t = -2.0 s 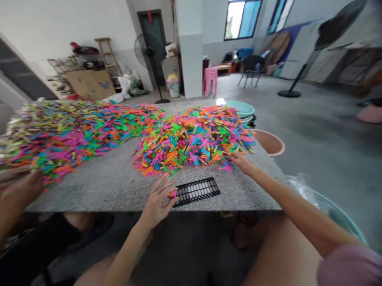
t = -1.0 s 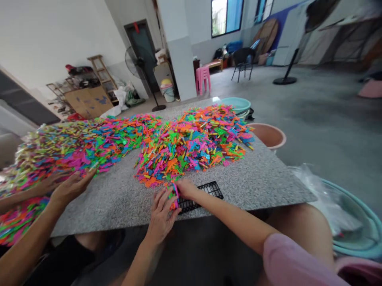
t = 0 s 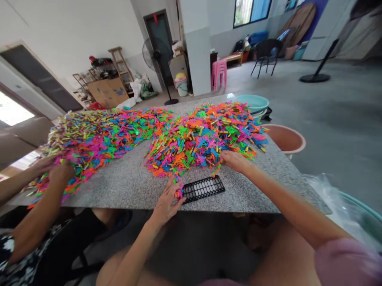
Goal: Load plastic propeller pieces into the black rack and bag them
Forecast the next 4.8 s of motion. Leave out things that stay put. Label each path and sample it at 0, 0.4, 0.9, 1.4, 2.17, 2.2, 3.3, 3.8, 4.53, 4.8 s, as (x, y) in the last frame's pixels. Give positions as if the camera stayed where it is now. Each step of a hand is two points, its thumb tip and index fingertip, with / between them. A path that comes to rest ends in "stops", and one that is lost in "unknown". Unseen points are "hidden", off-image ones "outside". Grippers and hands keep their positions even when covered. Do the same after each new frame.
bunch of orange and green propellers: (217, 165) (192, 190) (182, 192) (181, 193) hidden hidden hidden hidden hidden hidden
bunch of green and pink propellers: hidden hidden hidden hidden (186, 181) (185, 179) (179, 190) hidden hidden hidden
bunch of pink and green propellers: hidden hidden hidden hidden hidden hidden hidden (193, 184) (179, 189) (180, 188)
right hand: (224, 163)/(219, 164) (188, 200)/(188, 198) (210, 173)/(204, 169) unknown

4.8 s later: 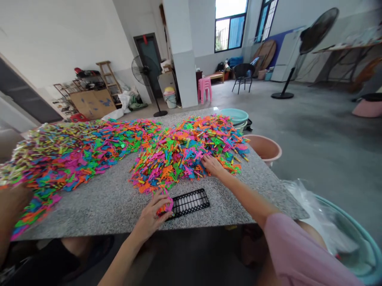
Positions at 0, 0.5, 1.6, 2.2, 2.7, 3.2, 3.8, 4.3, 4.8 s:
bunch of blue and orange propellers: (202, 159) (185, 189) (168, 197) hidden hidden hidden hidden hidden hidden
bunch of blue and pink propellers: hidden hidden (199, 180) (174, 199) (170, 198) (171, 204) hidden hidden hidden
bunch of orange and blue propellers: hidden hidden hidden hidden hidden (214, 174) (175, 196) (170, 195) (169, 196)
left hand: (171, 211)/(172, 202) (171, 212)/(172, 204) (171, 206)/(174, 197) (169, 206)/(173, 194) (172, 204)/(172, 193) (172, 210)/(173, 198) (173, 211)/(174, 198) (173, 209)/(174, 196) (170, 209)/(173, 194)
right hand: (207, 164)/(203, 164) (180, 199)/(177, 195) (203, 183)/(203, 183) (176, 209)/(176, 207) unknown

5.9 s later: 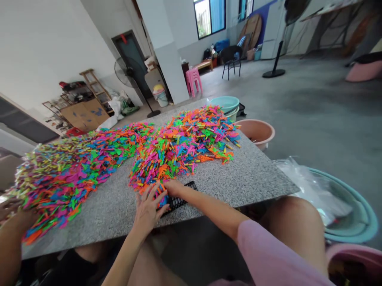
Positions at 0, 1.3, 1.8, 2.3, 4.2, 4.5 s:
bunch of orange propellers: hidden (194, 181) (171, 198) (177, 194) (160, 204) (159, 204)
left hand: (164, 204)/(166, 193) (166, 206)/(168, 197) (164, 207)/(168, 195) (163, 206)/(167, 193) (165, 208)/(165, 203) (164, 208)/(167, 202)
right hand: (167, 196)/(164, 194) (194, 192)/(194, 187) (174, 209)/(174, 205) (173, 203)/(174, 201) unknown

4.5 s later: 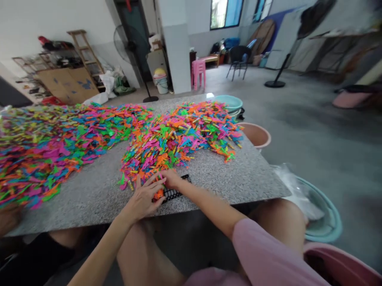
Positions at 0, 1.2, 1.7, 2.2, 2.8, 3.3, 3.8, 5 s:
bunch of green and orange propellers: hidden hidden (213, 161) (214, 157) (213, 158) (176, 181) (176, 186) (162, 181)
left hand: (164, 198)/(166, 192) (164, 198)/(166, 190) (164, 197)/(168, 183) (167, 195)/(168, 185) (166, 196)/(167, 186) (166, 197)/(167, 184) (166, 200)/(167, 189) (166, 198)/(166, 190)

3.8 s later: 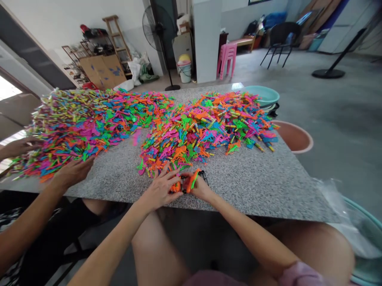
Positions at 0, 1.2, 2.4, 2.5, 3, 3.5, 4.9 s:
black plastic slotted rack: (187, 182) (187, 183) (186, 184) (185, 185) (185, 183) (186, 182) (184, 190)
bunch of green and orange propellers: (192, 181) (179, 174) hidden hidden hidden hidden hidden
bunch of orange and green propellers: hidden hidden (204, 171) (203, 176) (185, 180) (176, 188) (172, 193)
left hand: (180, 192)/(182, 181) (180, 191)/(181, 183) (178, 192)/(179, 187) (177, 192)/(179, 187) (177, 190)/(184, 174) (182, 192)/(180, 185) (177, 199)/(178, 193)
right hand: (185, 188)/(181, 182) (178, 173)/(176, 170) (210, 175)/(211, 172) (194, 184)/(197, 181) (182, 191)/(184, 190) (185, 191)/(183, 190) (220, 141)/(211, 132)

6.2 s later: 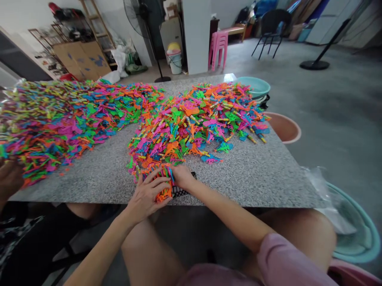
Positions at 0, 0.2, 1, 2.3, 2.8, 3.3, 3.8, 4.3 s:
black plastic slotted rack: (178, 187) (178, 186) (176, 184) (171, 181) (174, 181) (174, 184) (173, 188) (174, 189)
bunch of pink and blue propellers: (209, 158) (209, 158) (203, 176) (177, 180) (169, 186) (167, 189) stops
small bunch of blue and pink propellers: hidden hidden hidden hidden hidden hidden (236, 174) (185, 171)
right hand: (172, 180)/(168, 169) (172, 179)/(166, 171) (198, 171)/(193, 168) (175, 188)/(175, 184) (174, 190)/(172, 186) (207, 160)/(206, 159) (236, 182)/(236, 182) (184, 177)/(184, 174)

